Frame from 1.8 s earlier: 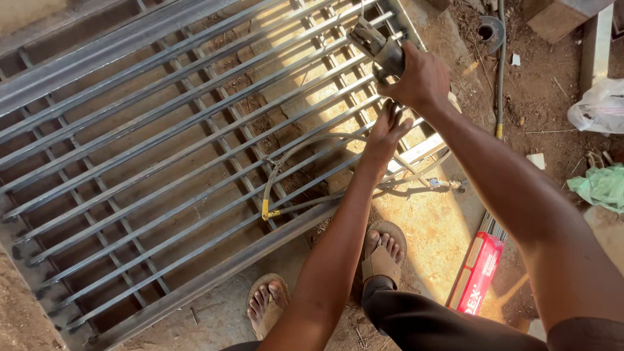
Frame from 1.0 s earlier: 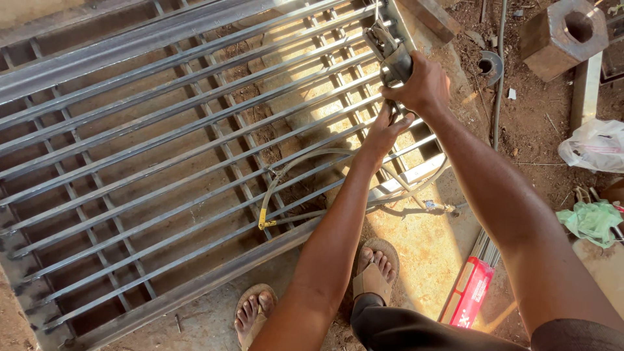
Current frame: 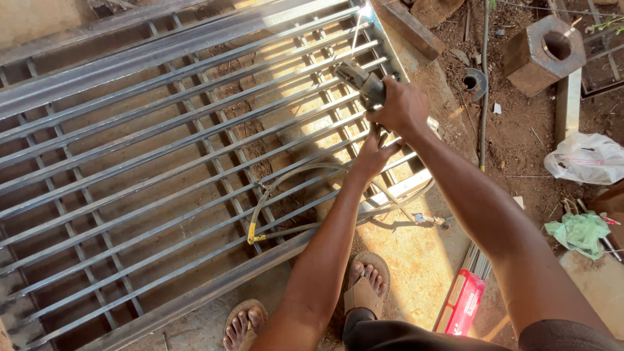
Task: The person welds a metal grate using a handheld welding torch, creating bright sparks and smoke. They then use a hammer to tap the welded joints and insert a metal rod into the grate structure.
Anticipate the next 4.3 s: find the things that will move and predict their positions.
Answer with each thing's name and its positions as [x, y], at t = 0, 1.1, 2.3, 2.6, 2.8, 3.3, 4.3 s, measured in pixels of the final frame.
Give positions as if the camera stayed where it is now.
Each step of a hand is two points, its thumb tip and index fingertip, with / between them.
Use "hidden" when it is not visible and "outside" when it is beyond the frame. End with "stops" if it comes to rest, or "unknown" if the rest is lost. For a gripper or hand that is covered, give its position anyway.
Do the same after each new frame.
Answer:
black welding electrode holder: [371, 88] [417, 68] [385, 82] [388, 81] [389, 80] [411, 72] [385, 84]
right hand: [371, 112]/[380, 92] [387, 83]/[399, 81] [369, 108]/[383, 85] [372, 107]/[385, 87] [371, 106]/[383, 85] [384, 88]/[395, 78] [374, 109]/[391, 88]

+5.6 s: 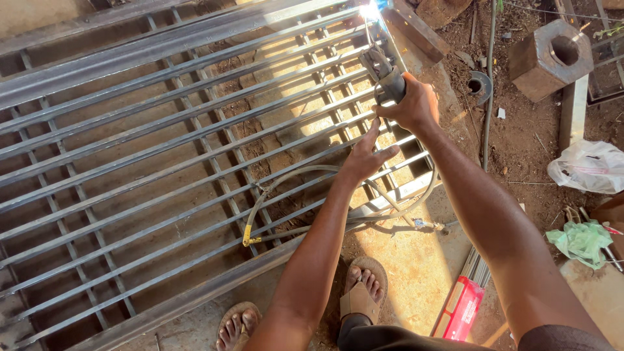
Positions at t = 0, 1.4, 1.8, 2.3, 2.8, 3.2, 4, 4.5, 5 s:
black welding electrode holder: [389, 82] [396, 72] [409, 73] [413, 96] [403, 99] [402, 97] stops
left hand: [401, 148]/[375, 119] [400, 143]/[375, 117] [407, 149]/[383, 116] [421, 164]/[395, 137] [416, 163]/[390, 140] [414, 161]/[387, 139] [410, 160]/[385, 138] stops
right hand: [374, 108]/[387, 87] [374, 97]/[389, 78] [383, 96]/[402, 76] [394, 121]/[409, 100] [386, 124]/[400, 104] stops

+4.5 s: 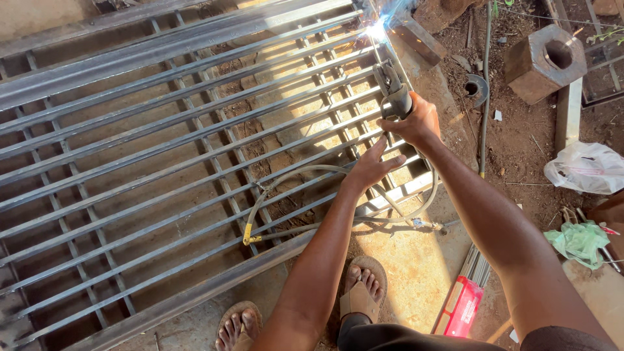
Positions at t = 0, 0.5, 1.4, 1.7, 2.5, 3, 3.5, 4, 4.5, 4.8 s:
black welding electrode holder: [397, 98] [396, 97] [393, 95] [394, 95] [410, 111] [404, 114] [408, 110] [428, 108] [383, 112] [392, 116]
left hand: [406, 159]/[382, 138] [405, 159]/[381, 137] [404, 158]/[380, 137] [405, 157]/[380, 134] [413, 176]/[390, 149] [410, 177]/[388, 151] [407, 176]/[386, 151] [404, 174]/[385, 144] [399, 181]/[379, 154] [403, 179]/[382, 150]
right hand: [380, 123]/[393, 105] [379, 124]/[393, 105] [378, 121]/[392, 102] [377, 120]/[391, 101] [392, 134]/[407, 117] [387, 139]/[402, 118] [389, 135]/[404, 117] [398, 122]/[414, 112] [385, 132]/[395, 113] [386, 144]/[401, 124]

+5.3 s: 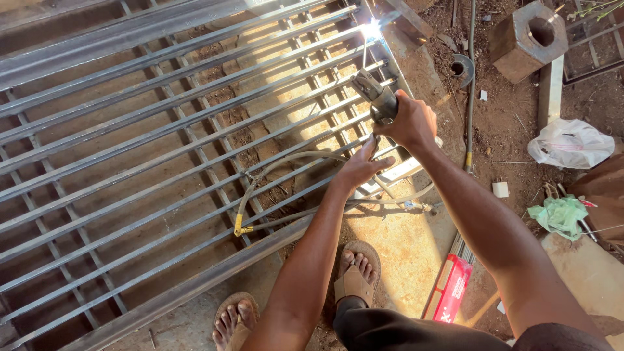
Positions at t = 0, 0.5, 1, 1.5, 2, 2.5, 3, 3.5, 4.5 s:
black welding electrode holder: [380, 100] [382, 98] [382, 98] [386, 98] [388, 95] [401, 87] [401, 84] [429, 97] [492, 96]
left hand: [395, 161]/[371, 138] [398, 158]/[376, 132] [396, 159]/[373, 135] [396, 157]/[371, 133] [396, 154]/[373, 132] [399, 154]/[378, 126] [402, 154]/[382, 127] [413, 150]/[417, 138] [376, 181]/[377, 150]
right hand: [376, 127]/[390, 107] [378, 124]/[391, 104] [377, 124]/[390, 106] [377, 124]/[391, 100] [378, 119]/[390, 101] [382, 112]/[398, 93] [381, 109]/[397, 90] [407, 125]/[435, 102] [476, 115]/[500, 104]

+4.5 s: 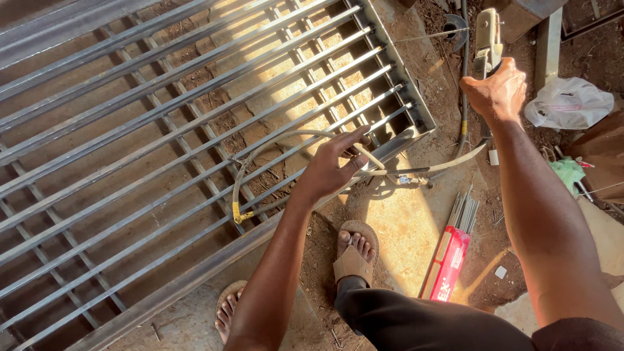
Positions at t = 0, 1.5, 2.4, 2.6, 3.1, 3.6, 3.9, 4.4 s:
black welding electrode holder: [487, 59] [375, 69] [372, 73] [371, 72] [369, 72] [373, 68] stops
left hand: [368, 160]/[368, 127] [395, 156]/[376, 124] [395, 149]/[378, 121] [399, 145]/[378, 120] [403, 142]/[385, 115] [404, 138]/[385, 111] [402, 136]/[382, 109] [401, 136]/[380, 112]
right hand: [470, 81]/[495, 67] [374, 101]/[390, 68] [369, 100]/[384, 73] [367, 100]/[382, 75] [366, 101]/[382, 75] [366, 96]/[380, 70] stops

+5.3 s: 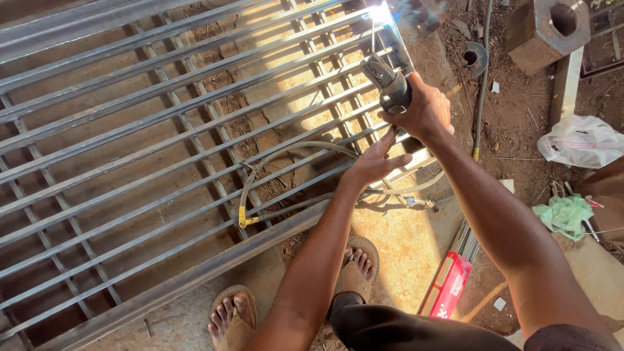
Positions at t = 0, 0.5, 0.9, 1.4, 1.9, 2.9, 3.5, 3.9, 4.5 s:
black welding electrode holder: [392, 86] [393, 85] [393, 85] [392, 85] [392, 83] [398, 109] [403, 104] stops
left hand: [413, 157]/[390, 130] [412, 157]/[390, 130] [411, 156]/[389, 129] [412, 154]/[389, 127] [410, 154]/[388, 128] [414, 171]/[395, 141] stops
right hand: [382, 115]/[400, 88] [377, 113]/[397, 82] [382, 113]/[403, 86] [381, 113]/[404, 86] [381, 112]/[403, 85] [394, 130]/[405, 108] [395, 128]/[414, 105] stops

